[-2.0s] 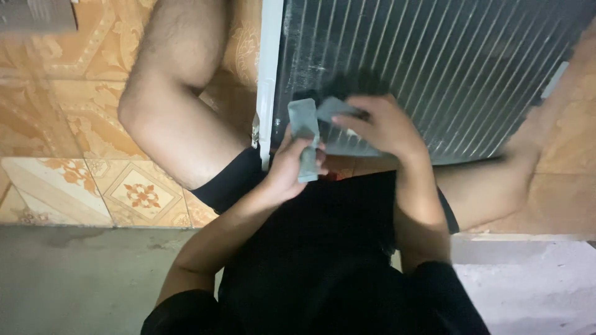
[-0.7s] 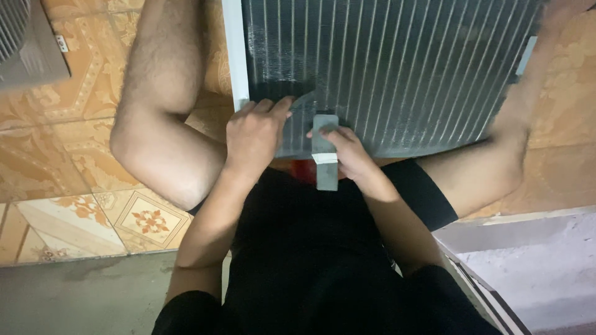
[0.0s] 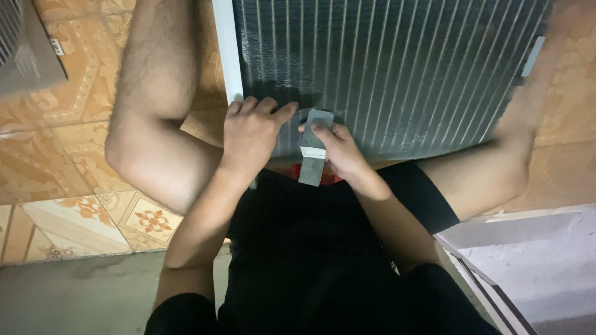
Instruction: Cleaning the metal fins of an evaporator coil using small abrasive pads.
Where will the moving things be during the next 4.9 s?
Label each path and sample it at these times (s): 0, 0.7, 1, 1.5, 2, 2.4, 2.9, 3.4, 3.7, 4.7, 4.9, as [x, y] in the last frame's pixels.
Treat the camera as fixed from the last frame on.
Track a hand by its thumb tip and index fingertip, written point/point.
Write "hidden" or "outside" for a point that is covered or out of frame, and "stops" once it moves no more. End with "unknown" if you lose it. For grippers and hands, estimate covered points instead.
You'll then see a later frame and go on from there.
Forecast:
grey bent metal strip: [296, 111] [302, 111] [304, 122] [308, 139] [306, 156] [300, 151] [291, 146] [279, 126] [313, 126] [285, 144] [297, 160]
grey bent metal strip with bright band: [315, 148] [319, 149] [335, 164] [353, 154] [343, 126] [322, 105] [313, 84] [331, 43] [342, 61] [377, 99] [360, 96]
left hand: [274, 114]/[294, 108] [277, 117]/[297, 107] [291, 125]/[296, 117] [307, 150]/[301, 132] [307, 150]/[302, 134] [306, 154]/[297, 136] [288, 142]/[294, 132] [288, 141]/[277, 111] [322, 157]/[322, 142] [278, 130]/[289, 129] [291, 145]/[298, 146]
right hand: [312, 123]/[308, 132] [318, 125]/[313, 130] [330, 141]/[327, 146] [344, 137]/[341, 130] [353, 124]/[339, 112] [326, 110]/[334, 107] [315, 83]/[332, 80] [333, 69]/[338, 43] [345, 71]/[353, 60] [354, 96]/[357, 77] [338, 92]/[344, 75]

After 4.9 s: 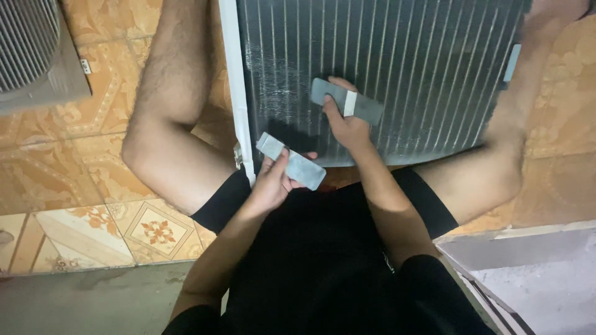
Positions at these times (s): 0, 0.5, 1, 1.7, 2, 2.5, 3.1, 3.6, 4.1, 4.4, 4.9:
grey bent metal strip: [290, 162] [269, 151] [259, 157] [303, 163] [299, 160] [301, 163] [300, 161] [300, 158] stops
grey bent metal strip with bright band: [347, 101] [340, 110] [340, 112] [345, 107] [349, 98] [348, 113] [341, 114] [341, 114] [341, 115] [340, 112] [338, 112]
left hand: [283, 148]/[291, 149] [285, 156]/[275, 135] [282, 158]/[260, 153] [317, 175]/[313, 158] [302, 164]/[311, 151] [314, 174]/[309, 153] [315, 173]/[309, 152] [314, 171]/[307, 151] [313, 169]/[308, 148] [314, 165]/[308, 146] [304, 167]/[306, 145]
right hand: [327, 98]/[331, 82] [321, 104]/[325, 92] [321, 105]/[324, 91] [325, 105]/[335, 93] [327, 107]/[341, 92] [340, 115]/[345, 110] [329, 118]/[338, 112] [328, 119]/[336, 109] [327, 119]/[339, 113] [320, 100]/[339, 128] [321, 113]/[335, 120]

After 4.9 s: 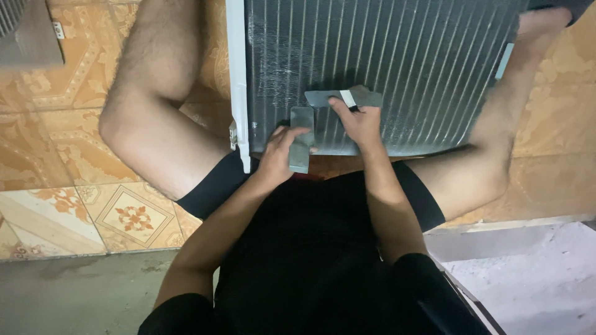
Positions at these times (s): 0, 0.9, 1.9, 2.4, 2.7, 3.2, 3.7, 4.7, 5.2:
grey bent metal strip: [301, 140] [303, 139] [304, 139] [301, 144] [285, 148] [285, 144] [282, 142] [288, 139] [295, 135]
grey bent metal strip with bright band: [345, 98] [343, 98] [346, 96] [343, 99] [342, 89] [317, 92] [315, 95] [337, 63] [357, 54]
left hand: [304, 154]/[309, 130] [313, 151]/[309, 131] [305, 156]/[312, 130] [312, 156]/[309, 133] [301, 161]/[292, 140] [301, 153]/[290, 139] [301, 151]/[289, 137] [309, 149]/[293, 141] [312, 157]/[301, 135]
right hand: [328, 98]/[341, 106] [331, 100]/[338, 98] [326, 81]/[341, 108] [331, 102]/[341, 91] [320, 73]/[336, 112] [303, 87]/[308, 100] [300, 88]/[303, 96] [325, 70]/[327, 73] [342, 58]/[339, 62]

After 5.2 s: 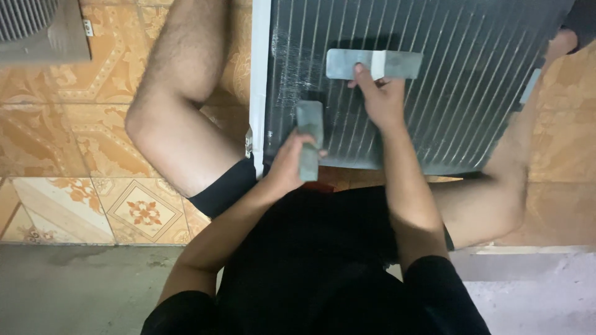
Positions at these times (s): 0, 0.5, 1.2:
grey bent metal strip: [310, 140] [327, 168] [408, 141]
grey bent metal strip with bright band: [374, 64] [415, 103] [458, 156]
left hand: [326, 163]/[316, 141] [333, 192]/[327, 173] [419, 138]/[446, 123]
right hand: [359, 67]/[356, 71] [399, 100]/[392, 108] [441, 152]/[460, 143]

